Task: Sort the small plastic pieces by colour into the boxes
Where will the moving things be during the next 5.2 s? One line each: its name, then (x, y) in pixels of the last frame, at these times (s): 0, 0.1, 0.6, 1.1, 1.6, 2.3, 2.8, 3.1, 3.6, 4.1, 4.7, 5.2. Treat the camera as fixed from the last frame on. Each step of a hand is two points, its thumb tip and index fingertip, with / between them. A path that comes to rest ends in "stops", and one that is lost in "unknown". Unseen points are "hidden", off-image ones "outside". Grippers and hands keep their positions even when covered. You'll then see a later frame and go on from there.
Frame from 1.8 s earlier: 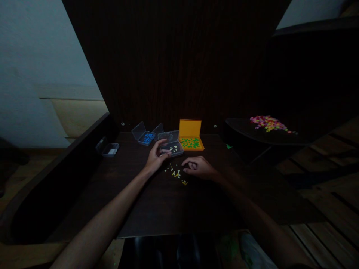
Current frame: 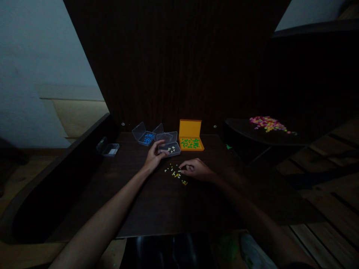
small white plastic piece: (179, 172) (180, 172) (180, 171) (179, 172) (183, 164) hidden hidden hidden hidden hidden hidden hidden
right hand: (181, 172)/(179, 169) (182, 172)/(180, 171) (184, 172)/(182, 170) (181, 172)/(181, 173) (185, 164)/(185, 165) (184, 171)/(183, 170) (183, 171)/(182, 171) (180, 161)/(181, 163) (165, 150)/(163, 151) (173, 147)/(172, 147) (178, 166)/(176, 166) (180, 166)/(176, 165)

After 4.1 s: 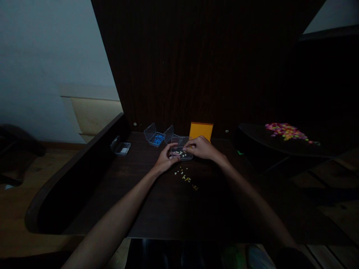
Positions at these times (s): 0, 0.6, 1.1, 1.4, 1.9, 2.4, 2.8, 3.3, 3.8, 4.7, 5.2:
right hand: (184, 149)/(183, 150) (188, 169)/(186, 169) (190, 170)/(186, 168) (192, 171)/(186, 168) (189, 173)/(186, 172) (190, 171)/(188, 171) (189, 171)/(189, 172) (180, 154)/(179, 155) (183, 155)/(178, 155) (182, 159)/(180, 160) (180, 156)/(178, 158)

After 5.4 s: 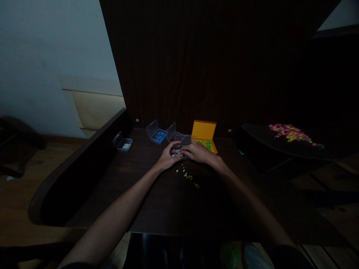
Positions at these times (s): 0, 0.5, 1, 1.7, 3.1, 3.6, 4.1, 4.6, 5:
right hand: (184, 153)/(180, 153) (188, 155)/(180, 157) (189, 151)/(183, 151) (180, 170)/(177, 171) (190, 160)/(186, 159) (186, 169)/(183, 171) (188, 154)/(185, 154) stops

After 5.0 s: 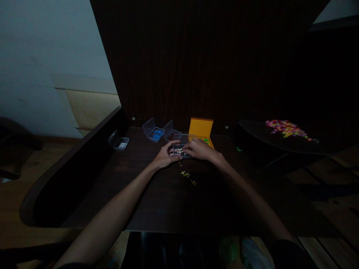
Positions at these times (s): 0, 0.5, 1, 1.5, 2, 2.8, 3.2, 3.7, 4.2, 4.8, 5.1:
right hand: (185, 150)/(182, 151) (187, 150)/(182, 151) (186, 150)/(182, 151) (184, 152)/(179, 152) (187, 151)/(179, 152) (187, 152)/(178, 151) (187, 151)/(179, 151) (187, 152)/(178, 151) (187, 150)/(179, 150) (188, 170)/(185, 172) (188, 171)/(185, 174)

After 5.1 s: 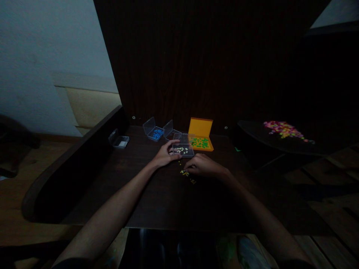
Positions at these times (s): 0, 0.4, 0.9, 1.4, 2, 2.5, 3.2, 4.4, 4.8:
right hand: (187, 170)/(184, 173) (187, 170)/(183, 173) (193, 150)/(190, 151) (194, 149)/(190, 149) (183, 173)/(184, 173) (184, 171)/(184, 171) (187, 150)/(186, 151) (190, 171)/(190, 173) (194, 152)/(192, 154)

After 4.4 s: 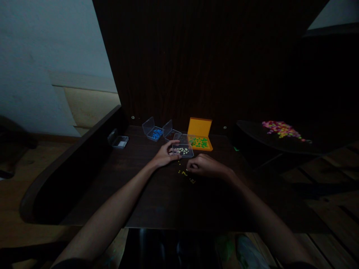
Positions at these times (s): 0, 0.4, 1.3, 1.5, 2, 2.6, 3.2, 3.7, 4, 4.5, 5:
right hand: (190, 171)/(190, 173) (193, 152)/(192, 154) (191, 172)/(190, 172) (189, 176)/(189, 177) (188, 178)/(187, 178) (192, 153)/(191, 155) (194, 156)/(193, 157) (195, 182)/(192, 180) (192, 178)/(191, 181) (189, 170)/(190, 171) (182, 151)/(181, 152)

